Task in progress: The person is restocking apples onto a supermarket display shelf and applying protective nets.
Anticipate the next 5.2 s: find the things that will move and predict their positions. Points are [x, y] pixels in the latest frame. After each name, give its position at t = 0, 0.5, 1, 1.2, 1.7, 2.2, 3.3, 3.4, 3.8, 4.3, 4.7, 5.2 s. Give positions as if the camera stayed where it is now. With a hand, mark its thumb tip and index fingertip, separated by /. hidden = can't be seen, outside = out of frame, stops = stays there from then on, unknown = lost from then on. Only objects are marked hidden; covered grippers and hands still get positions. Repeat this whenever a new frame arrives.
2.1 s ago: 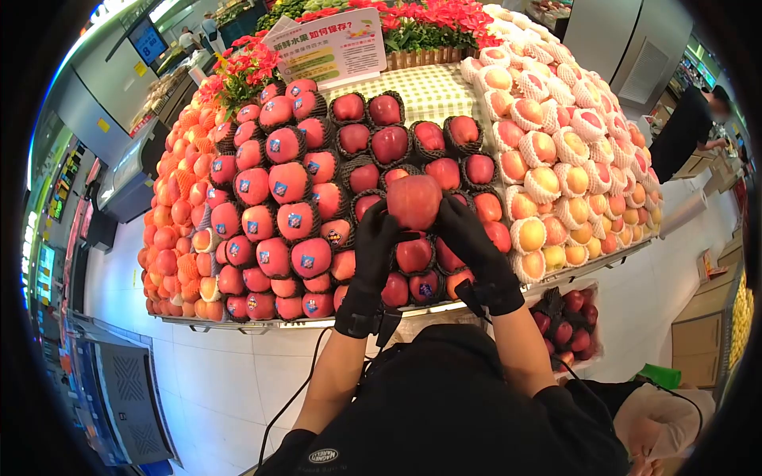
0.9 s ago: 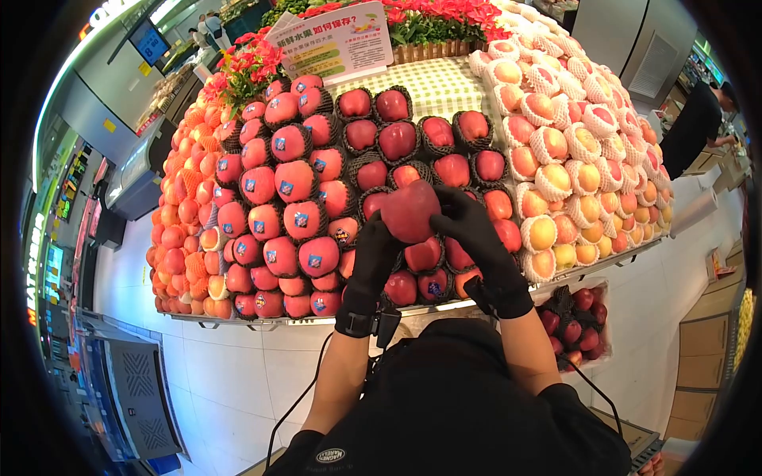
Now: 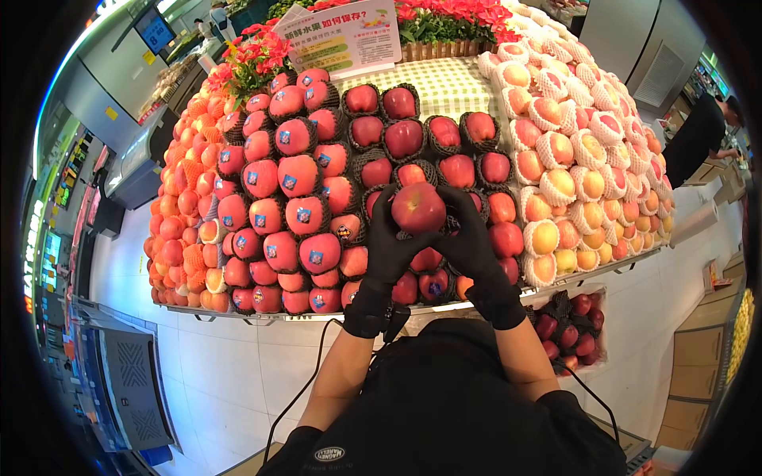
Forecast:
large red apple: [418, 209] [397, 208] [392, 211] [396, 216] [401, 235] [411, 261] [496, 301] [503, 305] [499, 318] [491, 320] [479, 310] [444, 275]
black foam net sleeve: hidden hidden hidden hidden hidden hidden [524, 322] [524, 322] [524, 322] [514, 317] [532, 332] [564, 294]
left hand: [440, 238]/[402, 189] [427, 237]/[407, 203] [413, 239]/[412, 222] [411, 239]/[399, 210] [417, 266]/[387, 211] [419, 293]/[409, 240] [497, 329]/[492, 281] [503, 331]/[501, 286] [502, 341]/[495, 300] [496, 345]/[485, 302] [486, 334]/[472, 293] [441, 299]/[439, 278]
right hand: [422, 241]/[440, 189] [418, 246]/[430, 193] [424, 237]/[423, 212] [427, 239]/[424, 218] [441, 250]/[441, 237] [467, 290]/[466, 299] [532, 355]/[530, 354] [542, 354]/[541, 351] [537, 340]/[540, 327] [512, 328]/[519, 315] [548, 318]/[547, 319] [574, 298]/[576, 295]

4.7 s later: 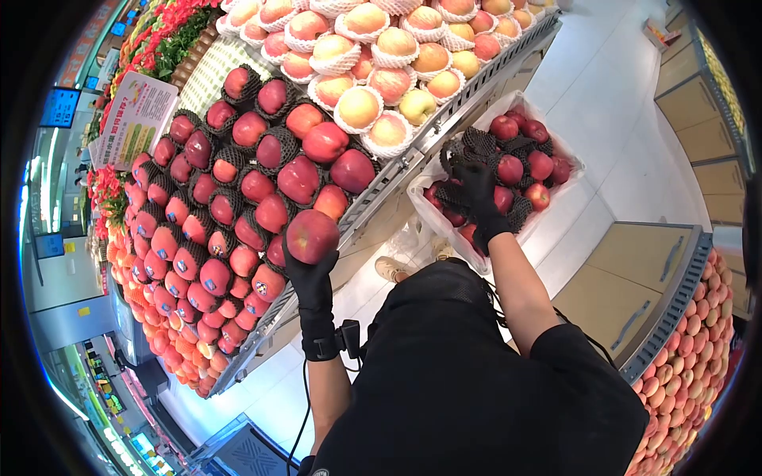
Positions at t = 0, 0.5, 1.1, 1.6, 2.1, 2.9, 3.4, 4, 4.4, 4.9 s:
large red apple: [312, 236] [270, 229] [230, 256] [208, 275] [213, 247] [206, 210] [202, 208] [199, 220] [194, 223] [220, 236]
black foam net sleeve: [451, 195] [433, 139] [301, 169] [242, 211] [202, 216] [201, 199] [200, 200] [200, 217] [196, 219] [221, 233]
left hand: [335, 253]/[296, 226] [282, 249]/[271, 234] [231, 270]/[231, 254] [210, 282]/[203, 262] [200, 256]/[213, 238] [203, 224]/[195, 215] [193, 232]/[191, 219] [190, 231]/[199, 212] [196, 234]/[193, 215] [215, 249]/[213, 224]
right hand: [456, 170]/[458, 172] [442, 135]/[450, 129] [296, 164]/[308, 155] [235, 211]/[243, 201] [204, 224]/[209, 213] [205, 219]/[207, 176] [196, 227]/[189, 180] [196, 202]/[196, 184] [192, 214]/[194, 195] [223, 241]/[230, 214]

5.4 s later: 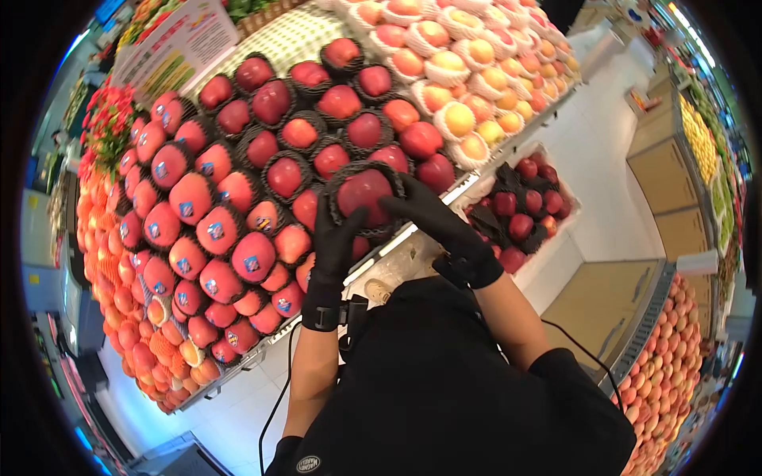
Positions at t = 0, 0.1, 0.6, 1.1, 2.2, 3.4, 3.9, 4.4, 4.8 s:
large red apple: [364, 198] [377, 193] [472, 177] [511, 182] [522, 185] [530, 194] [488, 192] [457, 191] [448, 182]
black foam net sleeve: [364, 195] [371, 194] [442, 181] [479, 188] [491, 196] [499, 190] stops
black foam net sleeve: hidden hidden [508, 221] [508, 221] [508, 221] [508, 221] [508, 221] [494, 231] [516, 221]
left hand: [364, 210]/[345, 181] [379, 205]/[357, 175] [462, 185]/[444, 159] [496, 180]/[490, 169] [511, 177]/[509, 173] [536, 196]/[527, 184] [493, 195]/[482, 184] [459, 193]/[447, 182] [448, 188]/[438, 171]
right hand: [380, 202]/[380, 178] [395, 194]/[393, 176] [476, 181]/[473, 154] [528, 186]/[512, 169] [538, 180]/[517, 171] [545, 183]/[528, 182] [523, 195]/[516, 197] [490, 233]/[488, 228] [522, 217]/[523, 219]

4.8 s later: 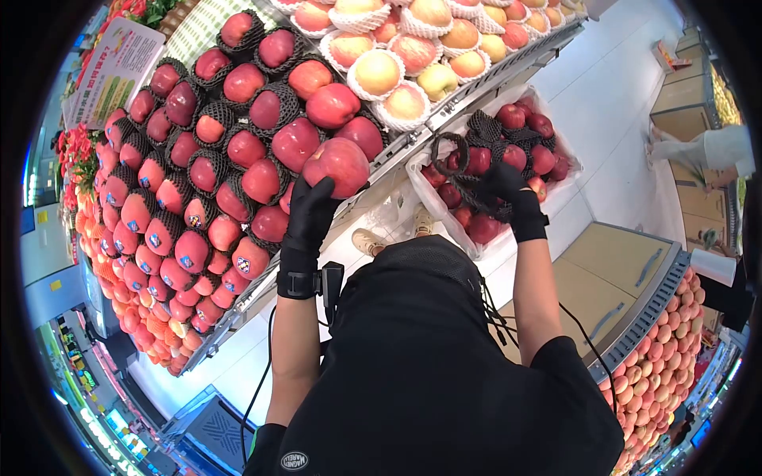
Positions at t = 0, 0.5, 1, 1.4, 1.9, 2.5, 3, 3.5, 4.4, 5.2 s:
large red apple: [336, 168] [288, 174] [231, 197] [211, 209] [190, 198] [201, 177] [200, 177] [187, 174] [182, 161] [186, 183]
black foam net sleeve: [475, 192] [408, 148] [220, 162] [177, 198] [176, 187] [179, 169] [180, 172] [163, 176] [153, 168] [156, 184]
left hand: [327, 180]/[329, 151] [285, 190]/[286, 165] [225, 211]/[232, 183] [204, 218]/[213, 195] [188, 201]/[194, 186] [202, 187]/[199, 172] [211, 180]/[199, 171] [195, 187]/[177, 174] [192, 188]/[179, 183] [161, 191]/[161, 184]
right hand: [485, 186]/[487, 187] [438, 138]/[427, 132] [267, 158]/[252, 154] [221, 192]/[210, 181] [208, 177]/[199, 158] [203, 160]/[210, 143] [208, 151]/[207, 143] [187, 181]/[195, 122] [176, 165]/[183, 132] [181, 191]/[181, 137]

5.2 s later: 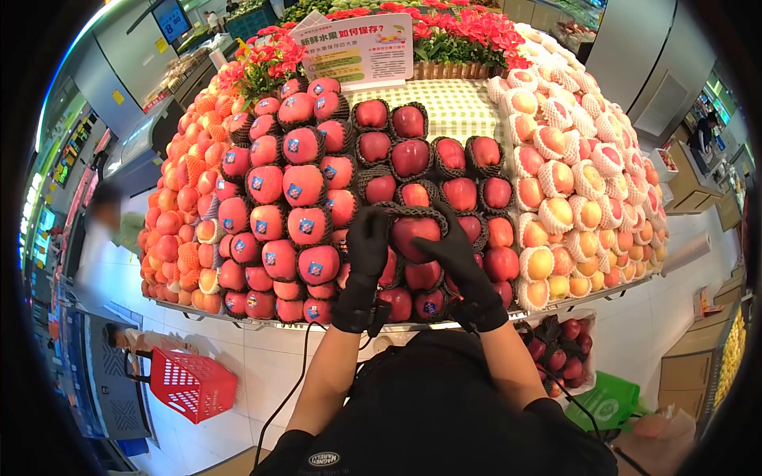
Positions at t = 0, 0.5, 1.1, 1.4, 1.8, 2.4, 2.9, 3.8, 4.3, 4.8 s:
large red apple: [416, 237] [421, 227] [411, 228] [414, 227] [430, 212] [464, 132] [441, 117] [440, 119] [448, 121] [448, 121]
black foam net sleeve: [413, 220] [422, 218] [411, 224] [411, 222] [426, 211] [460, 131] [439, 118] [438, 120] [447, 121] [447, 121]
left hand: [387, 217]/[388, 211] [393, 223]/[391, 212] [406, 229]/[408, 217] [410, 230]/[413, 225] [386, 229]/[395, 221] [380, 234]/[388, 225] [368, 234]/[378, 227] [362, 243]/[371, 232] [363, 246]/[371, 233] [364, 250]/[371, 234]
right hand: [416, 242]/[434, 202] [418, 225]/[432, 200] [425, 237]/[437, 190] [414, 253]/[413, 196] [433, 223]/[436, 181] [466, 144]/[467, 112] [449, 120]/[444, 102] [450, 133]/[442, 104] [449, 136]/[450, 102] [474, 130]/[478, 128]

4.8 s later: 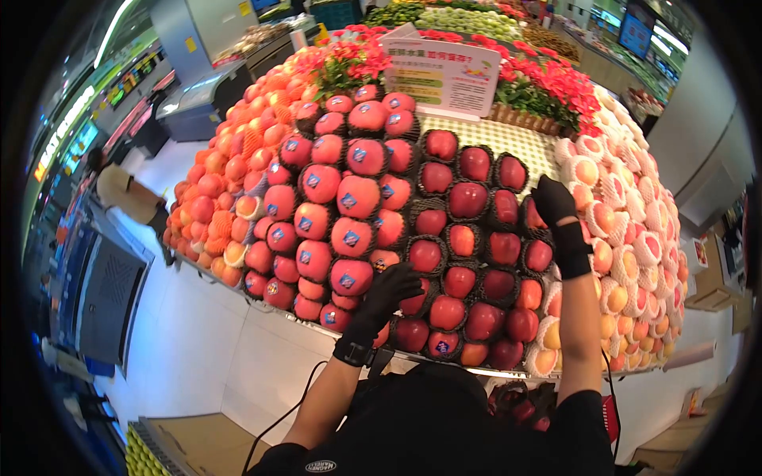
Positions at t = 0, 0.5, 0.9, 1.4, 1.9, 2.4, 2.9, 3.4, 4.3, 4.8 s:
left hand: [401, 279]/[412, 265] [396, 272]/[409, 261] [402, 275]/[411, 263] [394, 280]/[404, 267] [388, 271]/[387, 285] [369, 289]/[356, 297] [376, 284]/[385, 292] [415, 299]/[424, 316] [448, 351]/[453, 364] [451, 359]/[456, 370]
right hand: [536, 191]/[540, 189] [595, 345]/[599, 348] [539, 368]/[540, 367] [496, 361]/[495, 356] [482, 322]/[483, 320] [482, 361]/[489, 361] [492, 411]/[489, 410] [499, 431]/[500, 429] [529, 435]/[531, 434] [535, 429]/[551, 424]

